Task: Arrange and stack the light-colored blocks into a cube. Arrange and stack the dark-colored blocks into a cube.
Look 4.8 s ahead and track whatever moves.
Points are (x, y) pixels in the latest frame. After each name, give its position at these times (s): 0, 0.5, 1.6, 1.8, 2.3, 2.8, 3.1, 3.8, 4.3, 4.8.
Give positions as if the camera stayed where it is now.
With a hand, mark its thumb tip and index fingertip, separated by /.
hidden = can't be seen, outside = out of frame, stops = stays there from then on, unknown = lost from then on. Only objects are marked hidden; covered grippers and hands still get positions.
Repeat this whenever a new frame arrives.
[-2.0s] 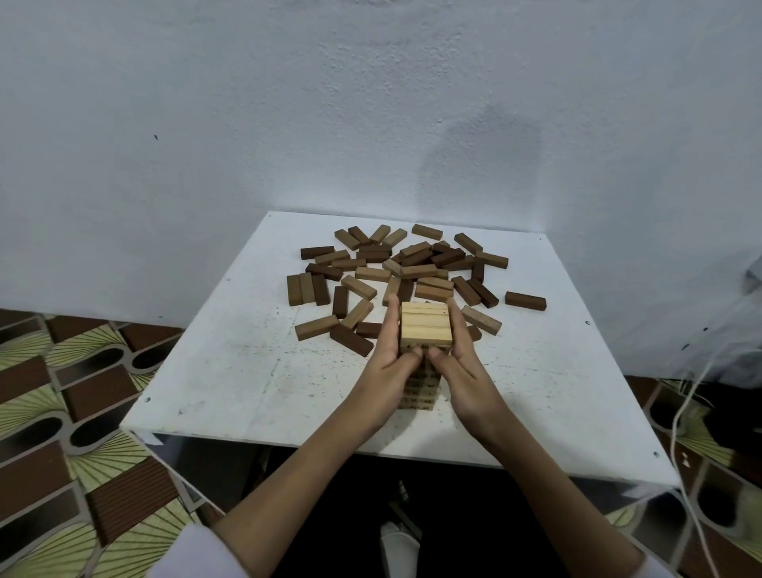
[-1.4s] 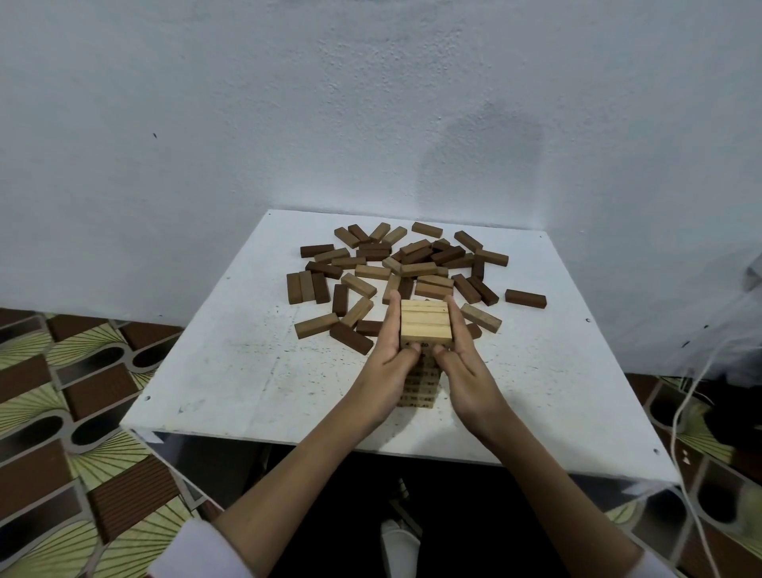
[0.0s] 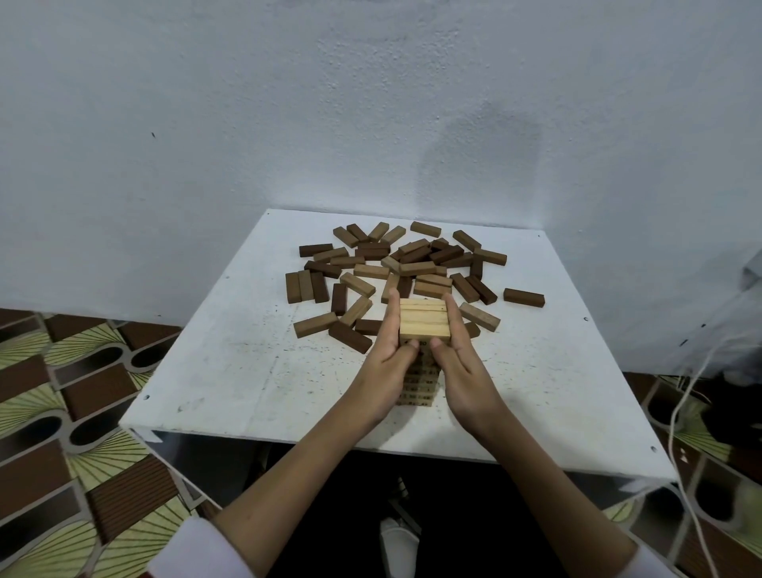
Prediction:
light wooden block tower: (421, 348) (421, 352) (421, 352) (421, 351) (424, 352) (472, 354) (523, 350) (583, 308) (578, 283) (577, 282)
left hand: (413, 340)/(401, 289) (400, 394)/(381, 309) (412, 402)/(407, 331) (410, 402)/(409, 331) (414, 403)/(417, 338) (459, 405)/(464, 341) (505, 400)/(508, 339) (563, 351)/(559, 302) (561, 327)/(555, 284) (553, 332)/(539, 283)
right hand: (432, 336)/(442, 292) (443, 381)/(451, 320) (410, 402)/(422, 341) (409, 401)/(421, 341) (414, 403)/(423, 340) (458, 404)/(467, 348) (503, 402)/(507, 349) (565, 360)/(561, 320) (561, 331)/(558, 294) (558, 332)/(579, 283)

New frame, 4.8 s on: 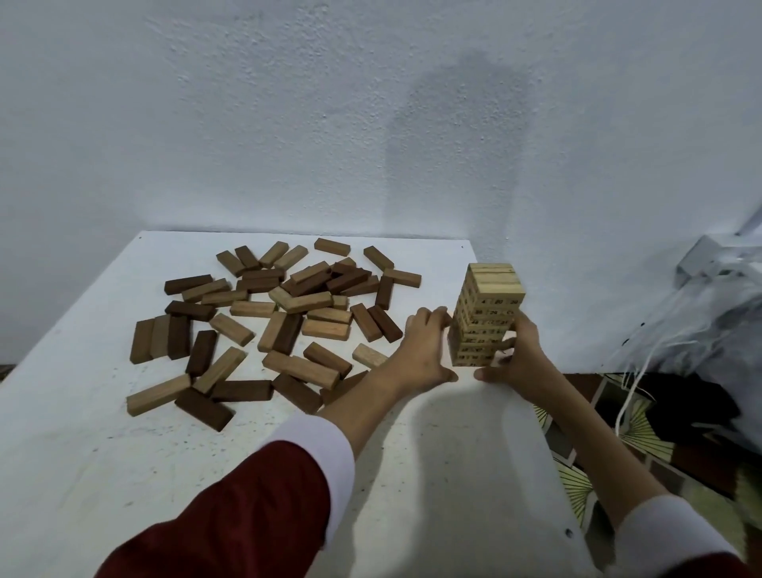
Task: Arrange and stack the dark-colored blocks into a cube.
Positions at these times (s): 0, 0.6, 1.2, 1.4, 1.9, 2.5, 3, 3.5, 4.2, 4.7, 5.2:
three dark brown wooden blocks: (205, 409) (205, 409) (256, 419) (261, 437) (256, 458) (259, 473) (262, 473) (266, 486) stops
three tan and dark brown wooden blocks: (199, 366) (199, 366) (199, 366) (199, 366) (199, 366) (199, 366) (199, 366) (198, 370) (178, 401) (184, 397) (182, 407)
left hand: (463, 376)/(448, 313) (315, 363)/(316, 332) (222, 439)/(243, 407) (212, 464)/(253, 421) (247, 519)/(244, 392) (251, 517)/(256, 405) (250, 521)/(254, 407) (156, 412)/(173, 391) (145, 405)/(159, 378) (169, 436)/(148, 369) (166, 442)/(148, 366)
right hand: (472, 372)/(495, 309) (337, 434)/(349, 402) (302, 430)/(287, 411) (284, 430)/(275, 417) (254, 512)/(280, 404) (251, 514)/(268, 414) (248, 516)/(267, 414) (220, 390)/(206, 363) (179, 422)/(163, 412) (184, 418)/(181, 370) (172, 442)/(180, 363)

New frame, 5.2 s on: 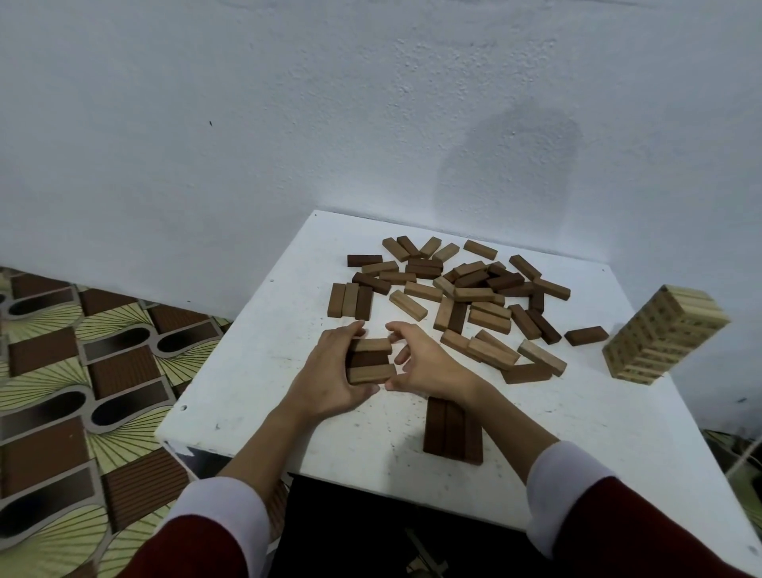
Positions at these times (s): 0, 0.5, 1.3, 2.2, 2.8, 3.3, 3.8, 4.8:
three tan and dark brown wooden blocks: (370, 360) (367, 360) (366, 361) (459, 422) stops
left hand: (382, 384)/(365, 320) (372, 386)/(360, 320) (371, 383)/(360, 320) (463, 455)/(466, 363) (456, 452)/(456, 358) (462, 454)/(442, 357) (473, 463)/(432, 367) (463, 452)/(430, 372)
right hand: (380, 385)/(383, 323) (378, 386)/(378, 319) (375, 385)/(371, 327) (463, 457)/(466, 376) (453, 450)/(465, 364) (448, 464)/(489, 365) (463, 462)/(491, 387) (476, 448)/(486, 390)

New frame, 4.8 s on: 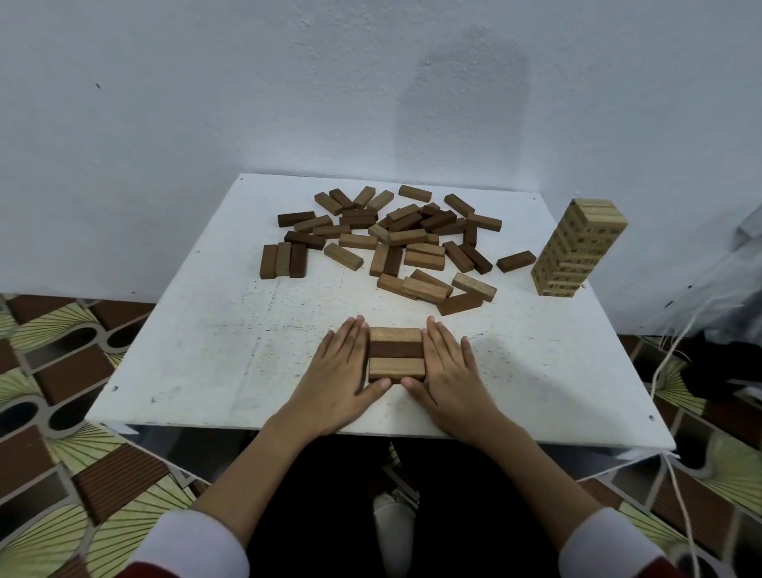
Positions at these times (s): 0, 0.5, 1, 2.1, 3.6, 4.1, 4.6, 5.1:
three tan and dark brown wooden blocks: (396, 352) (397, 352) (396, 352) (394, 367) stops
three medium brown wooden blocks: (418, 287) (418, 287) (418, 287) (341, 299) (324, 317) (388, 323) (397, 353) (396, 349)
left hand: (392, 380)/(365, 315) (391, 378)/(365, 316) (398, 385)/(365, 315) (318, 320)/(316, 282) (328, 342)/(308, 282) (386, 350)/(379, 265) (399, 383)/(388, 295) (400, 377)/(385, 293)
right hand: (404, 374)/(421, 324) (406, 374)/(423, 323) (411, 375)/(421, 325) (340, 298)/(340, 281) (330, 342)/(316, 280) (387, 353)/(382, 270) (390, 387)/(400, 293) (397, 380)/(406, 296)

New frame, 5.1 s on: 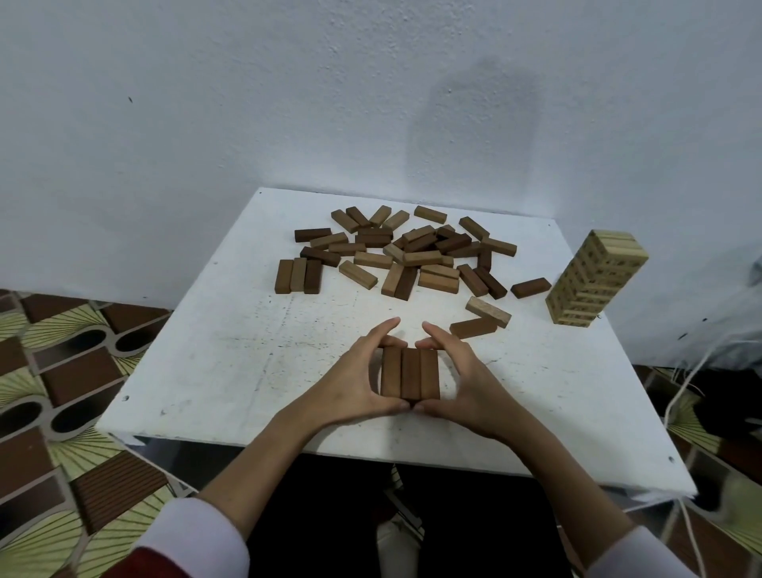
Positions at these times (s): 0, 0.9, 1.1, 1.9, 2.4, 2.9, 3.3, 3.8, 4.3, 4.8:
three tan and reddish brown wooden blocks: (473, 328) (473, 328) (473, 328) (473, 328) (473, 328) (473, 328) (473, 328) (473, 328) (441, 311) (314, 308)
left hand: (412, 402)/(400, 315) (414, 401)/(398, 311) (387, 336)/(384, 322) unknown
right hand: (409, 405)/(421, 320) (404, 407)/(420, 318) (426, 338)/(438, 316) unknown

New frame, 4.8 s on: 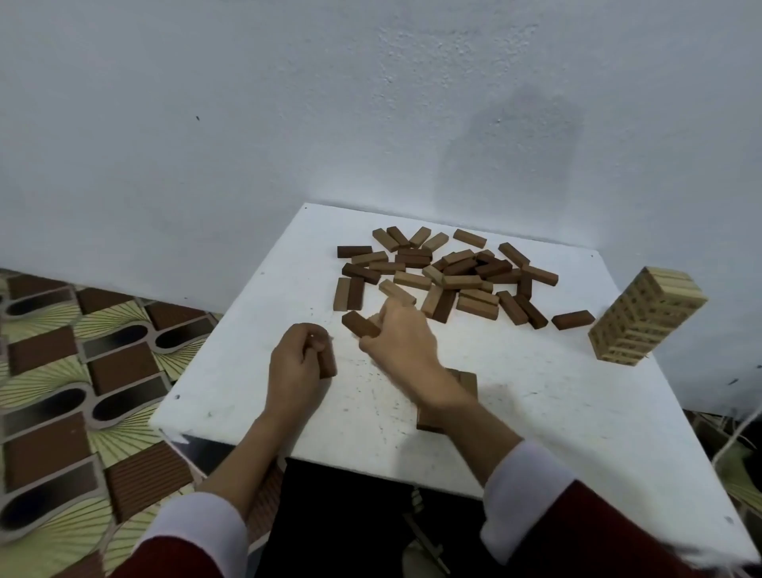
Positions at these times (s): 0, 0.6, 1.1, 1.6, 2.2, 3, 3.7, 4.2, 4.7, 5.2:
three tan and reddish brown wooden blocks: (360, 327) (342, 352) (339, 358) (336, 368) (344, 369) (346, 365) (347, 365) (343, 361) (412, 353) (461, 394)
left hand: (306, 351)/(328, 344) (318, 364)/(328, 323) (336, 384)/(350, 326) (302, 357)/(318, 322) (333, 394)/(341, 329) (361, 392)/(344, 322) (363, 391)/(345, 323) (360, 388)/(338, 321) (421, 384)/(405, 300) (468, 431)/(455, 336)
right hand: (364, 334)/(378, 315) (362, 373)/(360, 339) (367, 384)/(351, 330) (369, 381)/(364, 340) (365, 390)/(359, 334) (381, 387)/(376, 342) (379, 388)/(373, 343) (376, 377)/(370, 339) (418, 383)/(423, 310) (465, 427)/(472, 344)

